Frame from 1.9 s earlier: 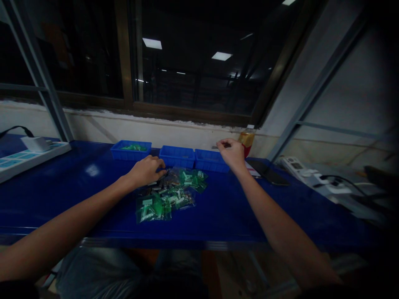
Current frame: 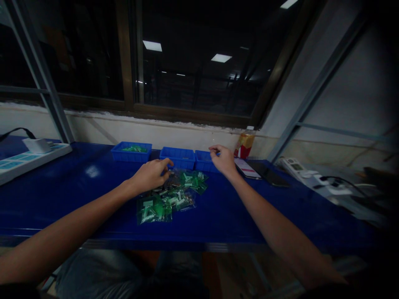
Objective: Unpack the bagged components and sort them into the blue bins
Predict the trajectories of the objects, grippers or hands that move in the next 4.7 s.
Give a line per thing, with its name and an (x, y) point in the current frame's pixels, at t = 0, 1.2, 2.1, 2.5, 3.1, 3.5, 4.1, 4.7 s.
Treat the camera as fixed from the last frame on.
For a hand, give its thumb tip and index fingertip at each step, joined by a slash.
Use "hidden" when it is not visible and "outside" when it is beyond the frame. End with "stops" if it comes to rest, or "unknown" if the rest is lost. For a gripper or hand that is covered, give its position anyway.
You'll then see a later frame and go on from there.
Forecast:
small gray metal cylinder: (171, 169) (177, 167) (177, 167) (178, 165) (176, 166) (178, 168) stops
left hand: (169, 172)/(173, 166) (174, 168)/(175, 166) (175, 165)/(173, 167) (174, 167)/(177, 162) (175, 169)/(177, 163) (175, 169)/(176, 170) (175, 168)/(176, 167) (176, 172)/(178, 166)
right hand: (212, 152)/(207, 150) (181, 170)/(180, 167) (180, 171)/(179, 170) (180, 169)/(180, 168) (180, 169)/(179, 170) (179, 173)/(178, 168) (178, 172)/(178, 169) (180, 171)/(178, 171)

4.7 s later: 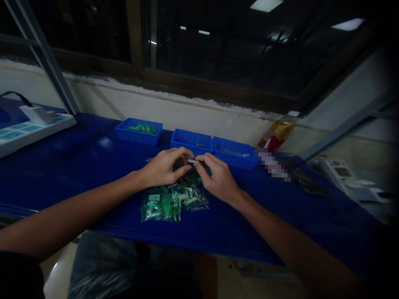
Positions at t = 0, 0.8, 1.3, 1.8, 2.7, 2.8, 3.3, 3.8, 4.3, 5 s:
left hand: (190, 166)/(193, 158) (191, 163)/(188, 163) (188, 166)/(193, 161) (189, 167)/(190, 163) (187, 158)/(190, 156) (186, 158)/(189, 157) (190, 167)/(194, 165) (187, 165)/(190, 163) (187, 159)/(187, 158) (186, 156)/(179, 165)
right hand: (195, 164)/(192, 164) (193, 165)/(190, 166) (192, 167)/(192, 172) (194, 165)/(193, 161) (201, 165)/(198, 159) (200, 169)/(198, 158) (199, 169)/(197, 167) (276, 163)/(280, 154) (264, 165)/(266, 155) (191, 163)/(189, 161)

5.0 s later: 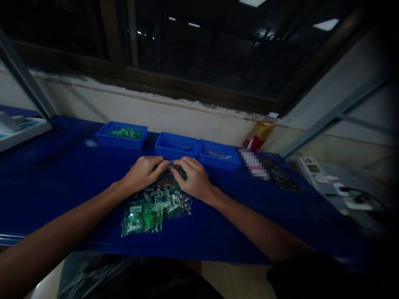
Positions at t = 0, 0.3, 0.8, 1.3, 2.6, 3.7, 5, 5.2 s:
left hand: (169, 163)/(162, 172) (171, 169)/(171, 162) (170, 167)/(165, 171) (168, 166)/(168, 162) (169, 172)/(166, 171) (170, 169)/(169, 167) (172, 172)/(174, 164) (171, 170)/(172, 164)
right hand: (174, 170)/(173, 168) (178, 166)/(176, 169) (175, 173)/(173, 171) (173, 165)/(172, 169) (175, 178)/(173, 174) (177, 175)/(175, 171) (180, 172)/(179, 174) (177, 176)/(178, 167)

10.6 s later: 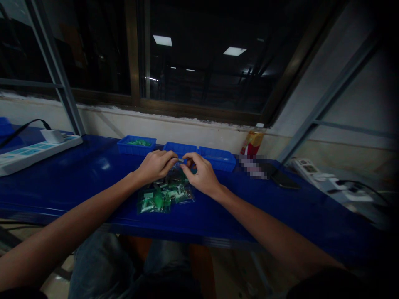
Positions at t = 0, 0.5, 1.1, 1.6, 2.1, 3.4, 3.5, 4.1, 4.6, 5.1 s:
small clear bag with component: hidden hidden hidden hidden hidden hidden hidden hidden (176, 158) (167, 153)
left hand: (176, 160)/(176, 159) (176, 160)/(175, 163) (178, 165)/(177, 158) (176, 162)/(176, 159) (177, 163)/(178, 157) (174, 170)/(173, 168) (172, 169)/(172, 167) (159, 164)/(162, 161) (172, 158)/(172, 160) (167, 146)/(167, 152)
right hand: (183, 165)/(182, 159) (183, 164)/(181, 162) (186, 160)/(184, 163) (182, 165)/(182, 158) (183, 163)/(182, 163) (196, 154)/(197, 152) (195, 154)/(196, 153) (190, 156)/(189, 156) (177, 153)/(174, 161) (176, 154)/(167, 150)

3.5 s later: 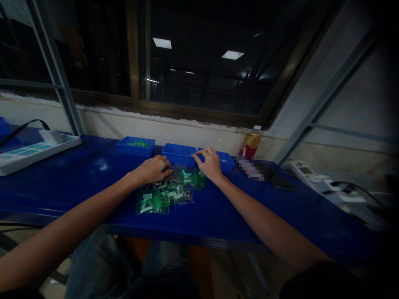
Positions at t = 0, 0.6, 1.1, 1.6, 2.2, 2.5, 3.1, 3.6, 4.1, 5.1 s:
small clear bag with component: hidden hidden (175, 159) (166, 154) (172, 153) (169, 148) (172, 155) (173, 152) (170, 154) (178, 155)
left hand: (171, 170)/(171, 168) (158, 165)/(161, 162) (171, 160)/(172, 161) (166, 147)/(166, 154) (169, 158)/(172, 158) (166, 148)/(171, 151) (170, 157)/(171, 157) (173, 160)/(176, 160) (168, 150)/(173, 162) (173, 161)/(176, 158)
right hand: (194, 155)/(195, 154) (189, 158)/(188, 157) (176, 154)/(173, 162) (175, 155)/(166, 151) (176, 150)/(174, 156) (176, 153)/(171, 152) (174, 152)/(173, 160) (177, 152)/(173, 154) (176, 156)/(171, 154) (180, 154)/(177, 158)

